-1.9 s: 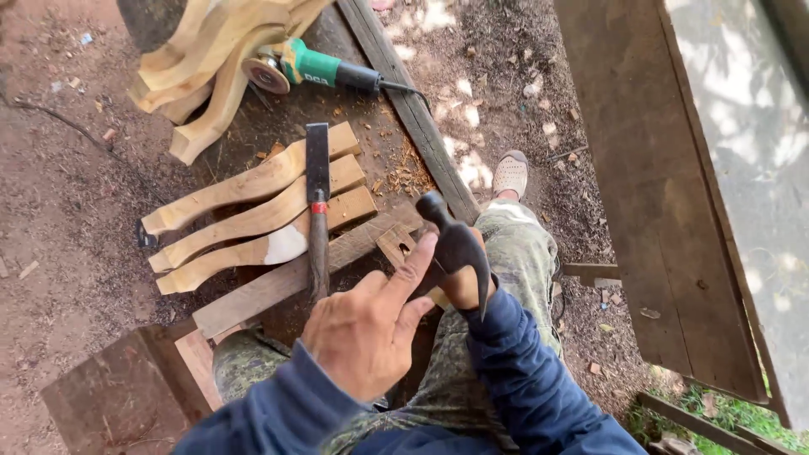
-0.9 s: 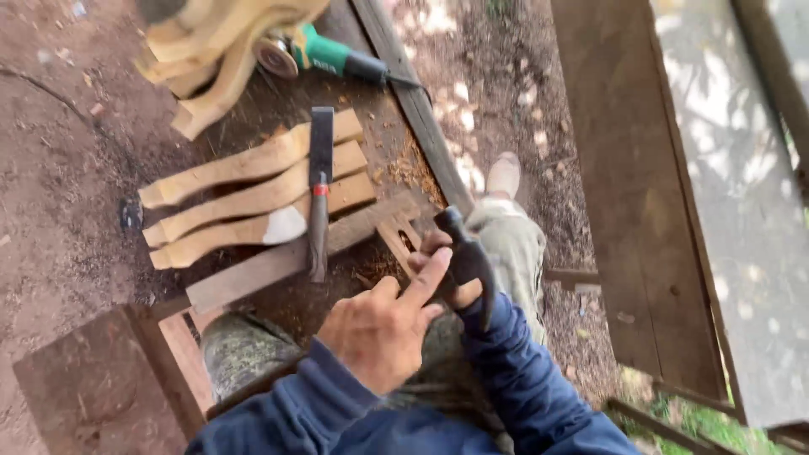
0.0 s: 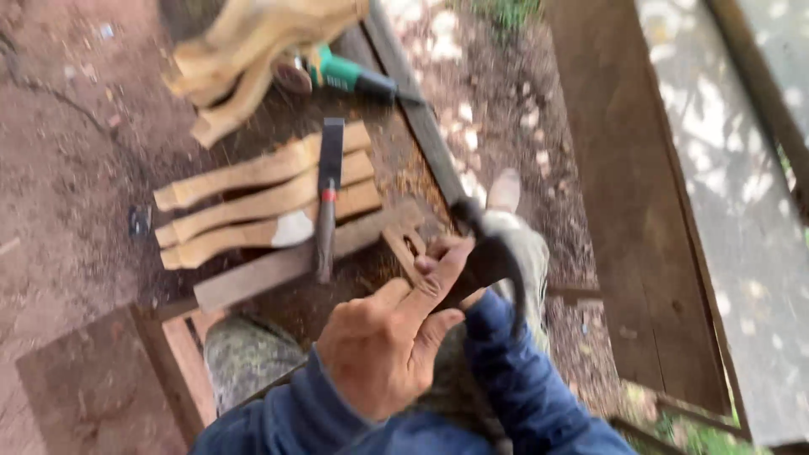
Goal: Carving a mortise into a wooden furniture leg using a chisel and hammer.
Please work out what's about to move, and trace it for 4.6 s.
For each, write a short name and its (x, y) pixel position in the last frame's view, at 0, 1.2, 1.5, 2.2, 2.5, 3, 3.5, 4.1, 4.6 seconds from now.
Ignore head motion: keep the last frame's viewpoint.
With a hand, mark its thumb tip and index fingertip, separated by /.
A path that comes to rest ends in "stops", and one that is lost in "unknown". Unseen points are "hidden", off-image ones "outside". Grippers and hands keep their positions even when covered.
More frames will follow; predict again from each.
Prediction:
claw hammer: (461, 276) (383, 316) (428, 264) (340, 318) (335, 320) (325, 317) (331, 319) (339, 321) (341, 319)
narrow chisel with round wooden handle: (437, 253) (440, 252) (431, 237) (407, 201) (437, 264) (484, 216) (480, 191) (459, 228) (448, 231)
left hand: (456, 322)/(457, 243) (380, 345)/(361, 287) (422, 301)/(415, 244) (343, 347)/(325, 319) (342, 337)/(322, 310) (334, 340)/(310, 311) (336, 343)/(313, 315) (346, 343)/(323, 313) (347, 340)/(325, 312)
right hand: (434, 231)/(436, 232) (413, 257)/(423, 253) (423, 253)/(422, 238) (378, 201)/(398, 214) (411, 267)/(429, 264) (484, 231)/(489, 207) (478, 187)/(471, 188) (461, 235)/(464, 245) (438, 244)/(449, 250)

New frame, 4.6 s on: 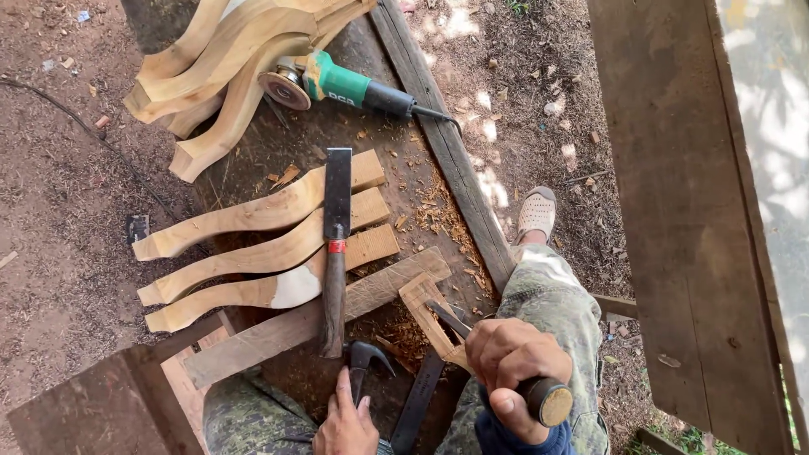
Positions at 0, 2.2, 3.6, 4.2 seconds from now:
claw hammer: (358, 374) (471, 445) outside outside
narrow chisel with round wooden handle: (506, 367) (439, 390) (482, 336) hidden
left hand: (365, 400)/(339, 365) outside/(489, 450) outside outside/(487, 451)
right hand: (497, 397)/(506, 387) (439, 391)/(448, 385) (455, 341)/(466, 339) (424, 332)/(445, 328)

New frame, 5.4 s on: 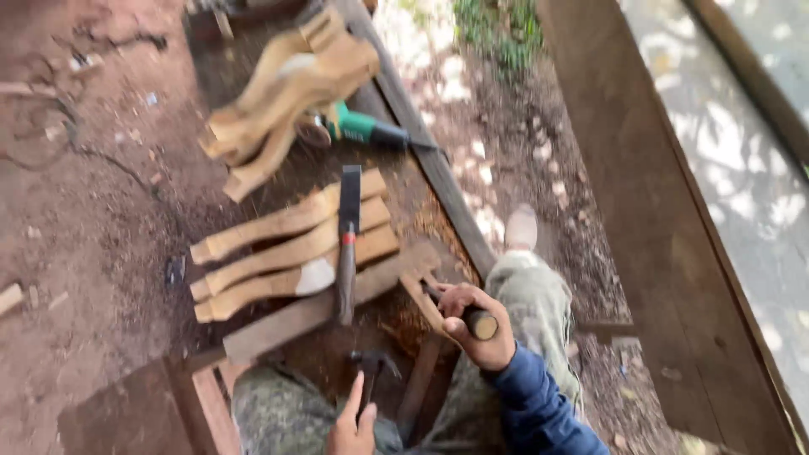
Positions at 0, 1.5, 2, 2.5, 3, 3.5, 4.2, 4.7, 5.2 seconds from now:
claw hammer: (368, 383) (372, 352) (370, 349) (372, 350) (372, 349) (376, 348) (514, 300) (485, 296) (460, 303)
narrow chisel with round wooden handle: (463, 313) (489, 272) (489, 272) (483, 270) (487, 265) (482, 265) (480, 297) (461, 278) hidden
left hand: (369, 399)/(359, 371) (374, 374)/(355, 340) (375, 374)/(355, 339) (375, 370)/(356, 339) (376, 371)/(356, 338) (377, 377)/(360, 342) (483, 344)/(506, 283) (455, 351)/(471, 293) (439, 348)/(459, 290)
right hand: (440, 315)/(451, 312) (490, 284)/(494, 294) (495, 278)/(496, 291) (490, 275)/(489, 287) (499, 265)/(493, 278) (488, 264)/(486, 279) (458, 268)/(457, 274) (449, 280)/(451, 280) (431, 285)/(437, 282)

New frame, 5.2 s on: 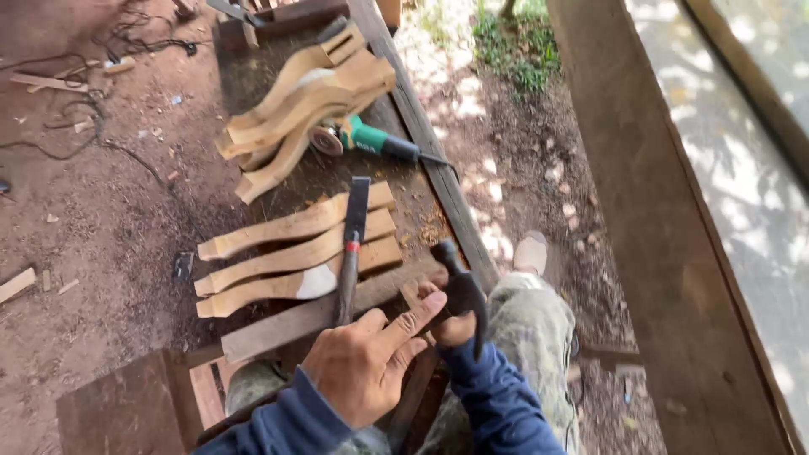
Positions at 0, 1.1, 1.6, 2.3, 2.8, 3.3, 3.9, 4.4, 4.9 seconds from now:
claw hammer: (442, 303) (428, 303) (349, 374) (357, 356) (360, 353) (364, 357) (366, 356) (376, 349) (375, 347)
narrow chisel with round wooden handle: hidden hidden (406, 271) (444, 222) (444, 200) (511, 274) (513, 268) (490, 301) (484, 299)
left hand: (421, 346)/(442, 291) (404, 354)/(406, 302) (354, 410)/(340, 369) (362, 378)/(345, 341) (362, 378)/(344, 339) (369, 379)/(351, 341) (372, 375)/(354, 340) (380, 373)/(361, 336) (380, 370)/(361, 334)
right hand: (425, 283)/(431, 281) (414, 280)/(421, 278) (382, 286)/(406, 286) (430, 239)/(436, 226) (421, 237)/(422, 227) (495, 272)/(517, 242) (499, 259)/(506, 255) (481, 296)/(490, 305) (474, 303)/(485, 306)

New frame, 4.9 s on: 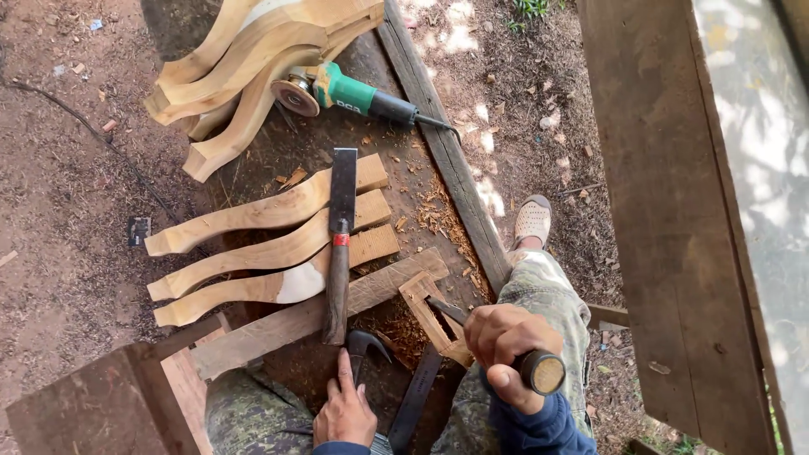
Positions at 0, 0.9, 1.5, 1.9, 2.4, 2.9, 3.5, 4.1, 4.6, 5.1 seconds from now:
claw hammer: (355, 361) (368, 356) (365, 356) (361, 350) stops
narrow chisel with round wooden handle: (496, 343) (443, 207) (460, 248) stops
wide chisel with red band: (340, 240) (340, 240) (371, 235) (546, 326) (535, 328) (528, 322) (531, 333) (532, 318) (524, 324) (516, 330)
right hand: (497, 376)/(505, 368) (435, 277)/(412, 272) (371, 297)/(360, 247) (703, 389)/(593, 314) (673, 377)/(556, 324) (668, 370)/(550, 322) (674, 391)/(550, 339) (670, 364)/(556, 313) (648, 383)/(531, 322) (618, 402)/(511, 331)

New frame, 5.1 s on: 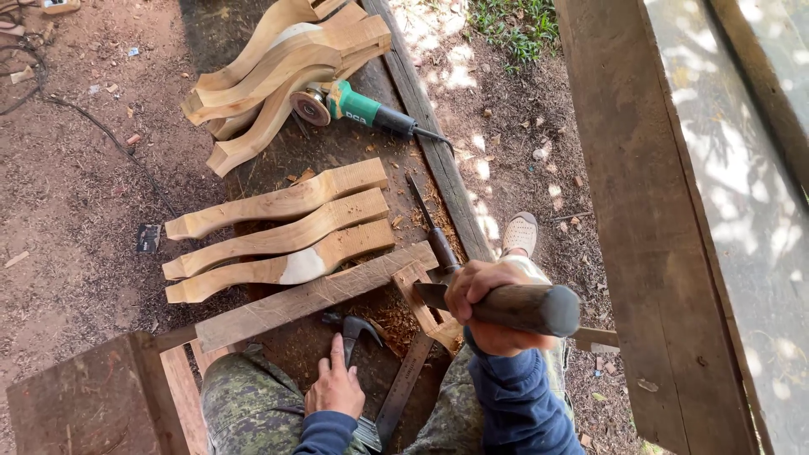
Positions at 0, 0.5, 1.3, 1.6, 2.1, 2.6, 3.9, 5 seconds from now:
claw hammer: (349, 343) (348, 343) (529, 382) (522, 378) (539, 376) (488, 354) (314, 413) (319, 408)
wide chisel with red band: (478, 301) (467, 290) (440, 283) (444, 301) hidden hidden (493, 295) (481, 319)
left hand: (351, 370)/(331, 332) (350, 385)/(328, 316) outside/(551, 374) (493, 447)/(550, 362) outside/(528, 383) (460, 428)/(503, 339) (316, 445)/(303, 395) (321, 443)/(307, 389)
right hand: (553, 349)/(472, 298) (526, 327)/(451, 290) (482, 299)/(448, 274) (483, 309)/(447, 304) (453, 313)/(439, 300) (443, 298)/(426, 273) (548, 317)/(470, 291) (540, 356)/(460, 318)

